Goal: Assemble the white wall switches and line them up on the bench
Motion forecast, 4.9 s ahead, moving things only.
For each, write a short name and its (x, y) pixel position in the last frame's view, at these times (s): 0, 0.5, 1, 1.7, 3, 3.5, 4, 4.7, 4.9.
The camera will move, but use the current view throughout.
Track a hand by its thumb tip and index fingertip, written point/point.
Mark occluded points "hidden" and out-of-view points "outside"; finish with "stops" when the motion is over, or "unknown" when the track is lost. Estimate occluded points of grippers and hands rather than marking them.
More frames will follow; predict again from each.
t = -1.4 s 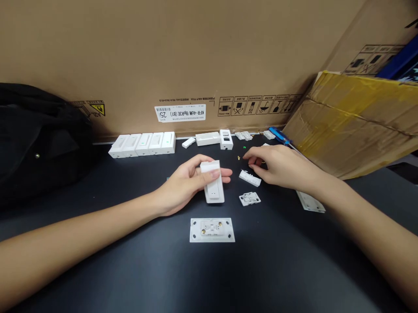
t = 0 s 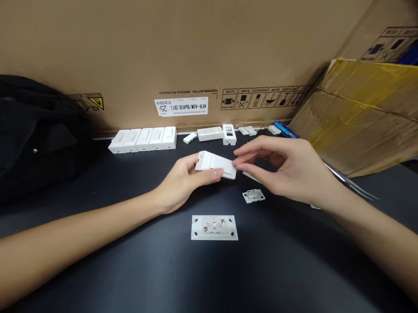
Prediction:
left hand: (227, 171)/(225, 164) (230, 177)/(228, 166) (229, 182)/(225, 172) (225, 170)/(209, 168) (228, 184)/(237, 169) (228, 181)/(237, 172) (227, 179)/(235, 167) (223, 173)/(227, 169) (224, 173)/(227, 169)
right hand: (239, 167)/(236, 157) (234, 170)/(241, 164) (232, 176)/(237, 168) (231, 177)/(235, 169) (234, 173)/(241, 170) (235, 172)/(239, 173) (235, 174)/(238, 173) (236, 166)/(237, 167) (237, 167)/(236, 170)

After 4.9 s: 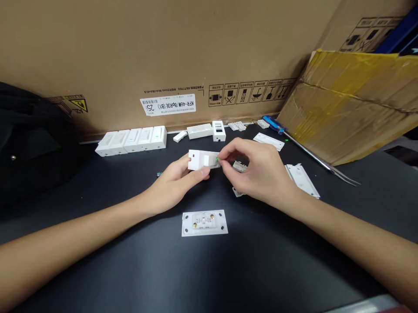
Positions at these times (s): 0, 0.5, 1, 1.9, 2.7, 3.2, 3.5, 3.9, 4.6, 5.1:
white rocker switch housing: (204, 160) (205, 162) (204, 161) (192, 159) (211, 174) (247, 145) (248, 154) (243, 162) (230, 174) (221, 186)
white backplate with brass terminals: (204, 223) (204, 223) (204, 223) (204, 223) (204, 223) (204, 223) (213, 210) (205, 191) (201, 187) (201, 188)
tiny green indicator piece: (217, 160) (216, 159) (215, 157) (199, 164) (222, 185) hidden hidden hidden hidden hidden
left hand: (210, 168)/(215, 164) (212, 171)/(220, 162) (211, 174)/(219, 163) (209, 170)/(191, 155) (217, 190)/(212, 176) (190, 261)/(228, 200) (209, 225)/(215, 204) (211, 212)/(208, 185) (209, 210)/(207, 172) (208, 211)/(205, 174)
right hand: (224, 162)/(223, 164) (219, 166)/(223, 162) (217, 165)/(219, 161) (227, 154)/(227, 152) (217, 185)/(219, 175) (245, 153)/(249, 148) (244, 162)/(249, 158) (216, 172)/(234, 165) (206, 189)/(203, 150) (201, 203)/(199, 150)

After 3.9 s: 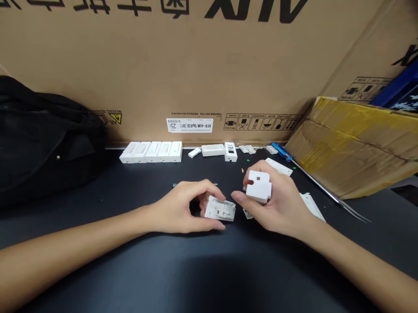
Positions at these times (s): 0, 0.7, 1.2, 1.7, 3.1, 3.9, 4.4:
white rocker switch housing: (259, 186) (246, 196) (235, 206) (233, 206) (233, 204) (232, 207) (237, 208)
left hand: (226, 230)/(223, 203) (226, 228)/(226, 192) (224, 228)/(224, 193) (216, 224)/(227, 196) (232, 231)/(224, 198) (233, 215)/(223, 197) (228, 223)/(218, 203)
right hand: (232, 192)/(250, 187) (223, 207)/(221, 171) (217, 220)/(216, 169) (215, 225)/(208, 182) (234, 210)/(239, 204) (247, 196)/(236, 196) (250, 207)/(248, 204)

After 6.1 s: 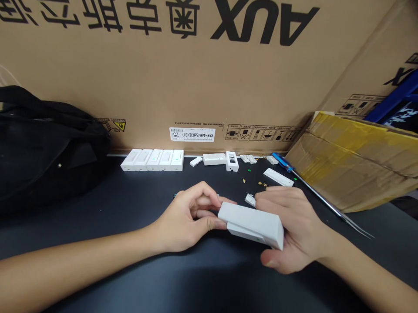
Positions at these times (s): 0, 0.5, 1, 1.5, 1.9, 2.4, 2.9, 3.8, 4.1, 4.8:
white rocker switch housing: (251, 225) (248, 214) (238, 217) (238, 218) (237, 220) (239, 220) (240, 221) (240, 222) (241, 217) (239, 222)
tiny green indicator piece: hidden (259, 216) (248, 217) hidden hidden hidden hidden hidden hidden hidden
left hand: (227, 223)/(214, 208) (234, 221)/(226, 227) (237, 225)/(221, 226) (233, 240)/(214, 227) (235, 239)/(215, 228) (235, 238)/(216, 230) (236, 239)/(216, 230) (241, 256)/(223, 224) (235, 233)/(230, 216) (236, 243)/(224, 222)
right hand: (263, 254)/(270, 232) (269, 237)/(262, 222) (241, 230)/(253, 225) (237, 223)/(252, 231) (236, 223)/(255, 232) (236, 224)/(253, 232) (236, 225)/(254, 230) (241, 232)/(259, 231) (241, 229)/(260, 225) (240, 238)/(262, 239)

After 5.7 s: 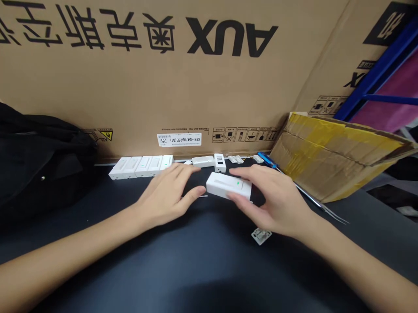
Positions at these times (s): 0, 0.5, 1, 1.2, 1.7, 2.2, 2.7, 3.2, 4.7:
white rocker switch housing: (229, 187) (232, 178) (189, 166) (176, 162) (174, 166) stops
white switch frame with cutouts: (203, 161) (203, 161) hidden hidden hidden (206, 162) (215, 161) (218, 209) (220, 231)
small white rocker button: (188, 163) (190, 168) hidden hidden hidden (192, 173) stops
left hand: (203, 185)/(200, 174) (209, 191)/(198, 178) (205, 200)/(204, 191) (204, 201)/(202, 194) (202, 199)/(202, 195) (204, 199)/(200, 186) (206, 201)/(201, 190) (221, 228)/(208, 214) (212, 227)/(210, 224)
right hand: (230, 194)/(229, 177) (236, 168)/(242, 178) (177, 152)/(184, 151) (170, 160)/(180, 154) (175, 156)/(186, 162) (212, 162)/(213, 161) (214, 144)/(214, 146) (212, 181)/(217, 192) (258, 169)/(258, 172)

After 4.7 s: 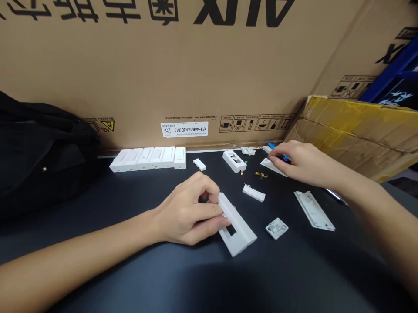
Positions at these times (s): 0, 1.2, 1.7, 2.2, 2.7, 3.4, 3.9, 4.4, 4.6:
white switch frame with cutouts: (234, 225) (236, 233) (238, 234) (241, 230) (228, 218) (236, 214) (234, 213) (232, 204) (233, 203)
small brass contact: (263, 176) (260, 185) (256, 186) (257, 188) (256, 188) hidden hidden (263, 189) (265, 186)
left hand: (226, 221)/(222, 217) (229, 231)/(228, 223) (228, 222)/(228, 215) (220, 214)/(232, 216) (233, 252)/(215, 232) (221, 228)/(223, 220) (221, 223)/(221, 219) (221, 209)/(221, 198) (222, 213)/(224, 203)
right hand: (271, 159)/(270, 163) (267, 187)/(270, 189) (259, 187)/(268, 190) (269, 190)/(268, 193) (267, 191)/(271, 195) (253, 185)/(248, 186) (258, 189)/(254, 186) (273, 192)/(272, 192) (279, 195)/(276, 196)

